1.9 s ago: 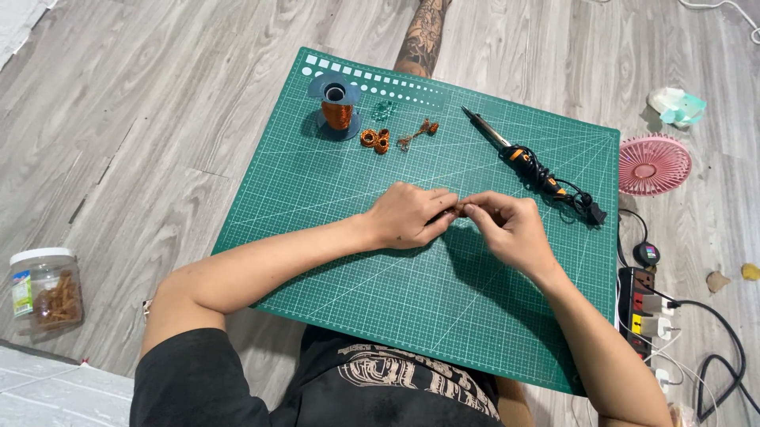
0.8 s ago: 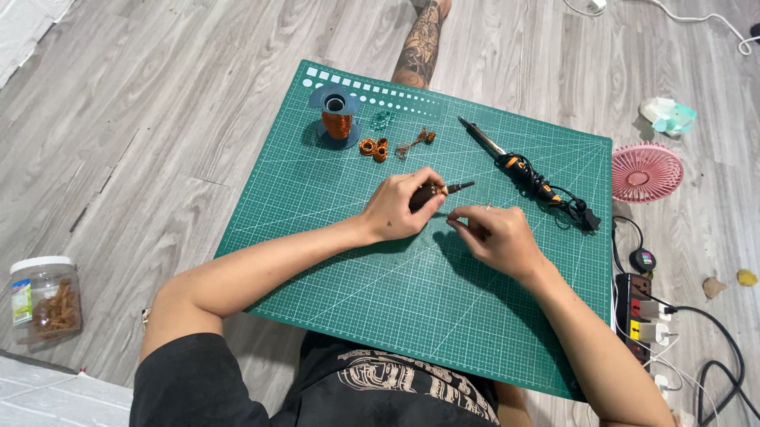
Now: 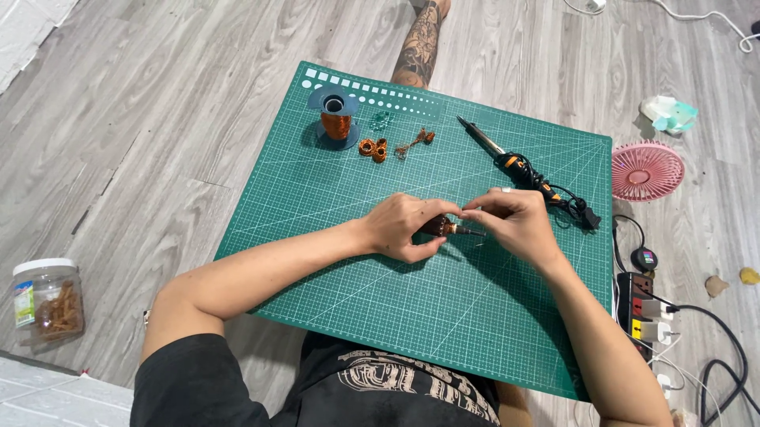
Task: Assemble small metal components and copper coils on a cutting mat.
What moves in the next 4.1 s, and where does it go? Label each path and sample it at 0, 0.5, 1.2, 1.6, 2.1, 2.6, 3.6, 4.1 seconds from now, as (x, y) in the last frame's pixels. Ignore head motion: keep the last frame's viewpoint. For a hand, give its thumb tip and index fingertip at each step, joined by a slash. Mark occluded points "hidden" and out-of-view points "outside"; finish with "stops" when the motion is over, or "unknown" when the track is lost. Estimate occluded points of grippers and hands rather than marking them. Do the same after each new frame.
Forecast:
black and orange screwdriver with copper coil ring: (443, 227) (439, 199) (429, 183) (444, 219) (450, 226) (431, 185) (413, 146) (379, 115)
left hand: (439, 241)/(459, 212) (446, 212)/(448, 189) (439, 194)/(439, 171) (448, 227)/(458, 209) (449, 239)/(463, 215) (446, 199)/(446, 174) (425, 160)/(422, 141) (398, 122)/(392, 103)
right hand: (469, 213)/(468, 208) (463, 214)/(459, 208) (457, 216)/(448, 203) (462, 218)/(457, 208) (473, 214)/(474, 208) (469, 205)/(462, 206) (537, 206)/(532, 205) (557, 202)/(548, 229)

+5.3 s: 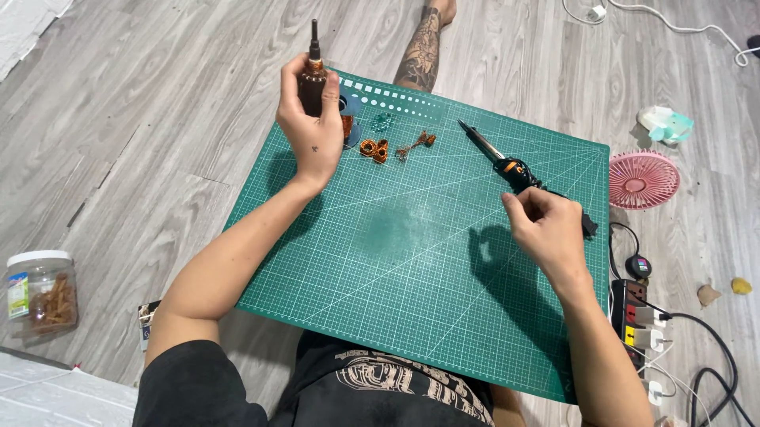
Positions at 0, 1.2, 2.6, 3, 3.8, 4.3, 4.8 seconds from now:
black and orange screwdriver with copper coil ring: (312, 78) (441, 208) (441, 206) (444, 222) (448, 223) (446, 227) (444, 220)
left hand: (335, 73)/(319, 59) (450, 221)/(452, 197) (446, 221)/(447, 196) (443, 234)/(450, 214) (444, 236)/(456, 213) (442, 237)/(456, 216) (444, 233)/(452, 211)
right hand: (507, 196)/(513, 210) (463, 221)/(459, 217) (464, 217)/(464, 208) (462, 228)/(462, 221) (468, 212)/(469, 204) (462, 225)/(465, 217) (466, 219)/(469, 210)

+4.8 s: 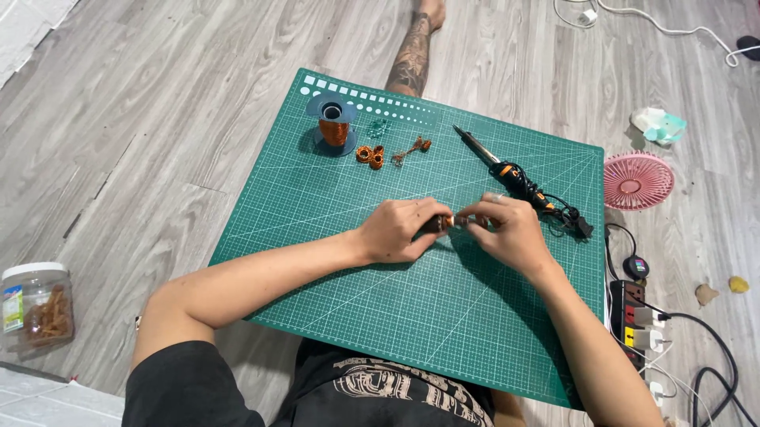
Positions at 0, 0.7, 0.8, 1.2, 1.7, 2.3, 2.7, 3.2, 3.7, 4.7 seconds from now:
left hand: (441, 235)/(449, 213) (442, 244)/(454, 224) (441, 231)/(448, 209) (438, 241)/(452, 212) (441, 229)/(450, 207) (435, 237)/(447, 205) (442, 242)/(467, 205) (443, 246)/(472, 209) (439, 245)/(451, 232) (438, 243)/(453, 217)
right hand: (462, 221)/(465, 212) (463, 216)/(465, 208) (459, 221)/(461, 212) (459, 223)/(463, 214) (464, 215)/(464, 206) (460, 217)/(462, 209) (462, 215)/(486, 158) (468, 214)/(470, 185) (460, 214)/(462, 207) (463, 214)/(466, 206)

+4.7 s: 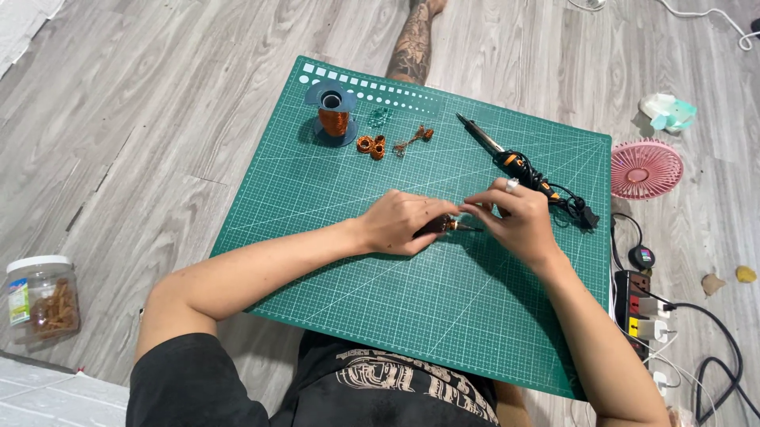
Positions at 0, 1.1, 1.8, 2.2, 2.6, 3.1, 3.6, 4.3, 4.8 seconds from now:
black and orange screwdriver with copper coil ring: (444, 224) (440, 222) (434, 206) (432, 222) (440, 214) (426, 184) (418, 171) (422, 174) (416, 167)
left hand: (440, 236)/(455, 210) (436, 234)/(454, 204) (445, 215)/(443, 197) (447, 234)/(452, 208) (443, 230)/(459, 205) (437, 196)/(434, 172) (430, 183)/(427, 164) (428, 180)/(432, 162) (424, 170)/(419, 155)
right hand: (466, 207)/(469, 199) (465, 209)/(471, 202) (457, 221)/(452, 212) (461, 213)/(463, 207) (464, 206)/(463, 203) (453, 214)/(443, 201) (464, 219)/(467, 230) (472, 196)/(481, 207) (455, 214)/(455, 208)

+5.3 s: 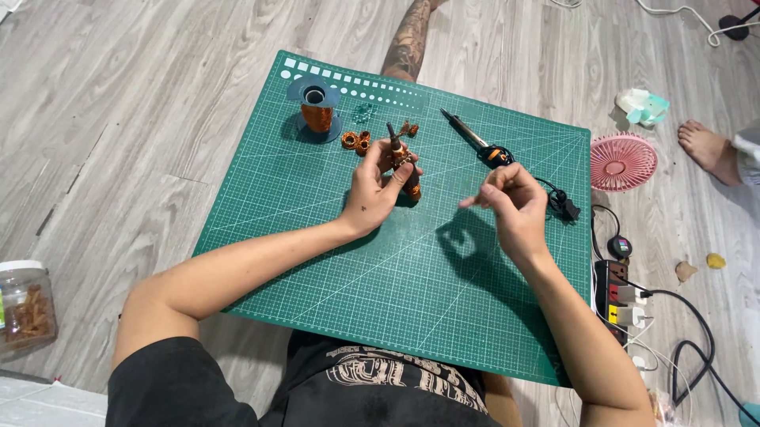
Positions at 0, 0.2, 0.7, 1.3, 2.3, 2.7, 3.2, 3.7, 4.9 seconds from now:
black and orange screwdriver with copper coil ring: (403, 163) (391, 156) (392, 155) (397, 158) (430, 235) (428, 225) (405, 171) (405, 171) (425, 228)
left hand: (411, 167)/(408, 152) (397, 154)/(393, 145) (400, 156)/(397, 145) (412, 166)/(403, 150) (441, 244)/(437, 222) (440, 242)/(435, 216) (421, 179)/(409, 157) (422, 179)/(410, 158) (441, 234)/(435, 215)
right hand: (481, 187)/(492, 192) (443, 219)/(451, 218) (474, 200)/(481, 196) (475, 186)/(496, 152) (440, 217)/(439, 208) (456, 194)/(457, 176) (482, 184)/(550, 133) (524, 163)/(543, 139) (434, 219)/(436, 210)

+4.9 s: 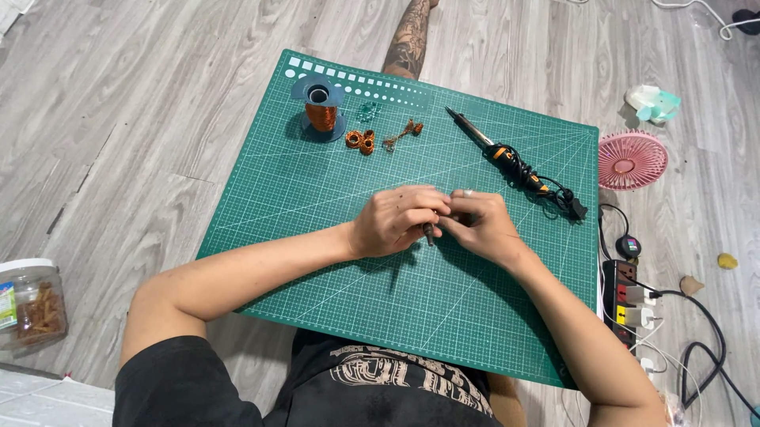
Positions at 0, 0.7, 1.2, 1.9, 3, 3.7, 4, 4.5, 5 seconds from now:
black and orange screwdriver with copper coil ring: (427, 227) (398, 159) (411, 174) (433, 221) (420, 205) (401, 164) (397, 162) (392, 157) (401, 159)
thin copper wire strand: hidden (481, 181) (528, 193) hidden (437, 208) (489, 182) (524, 198) (533, 192) (513, 177)
left hand: (444, 232)/(438, 213) (417, 166)/(407, 150) (431, 185)/(423, 163) (439, 228)/(438, 211) (433, 223)/(429, 199) (420, 173)/(408, 152) (418, 169)/(408, 154) (414, 162)/(398, 147) (411, 167)/(406, 154)
right hand: (437, 217)/(439, 208) (495, 173)/(499, 173) (543, 162)/(545, 159) (441, 213)/(440, 201) (441, 208)/(445, 203) (496, 180)/(501, 179) (527, 168)/(527, 168) (558, 161)/(562, 162) (541, 170)/(546, 164)

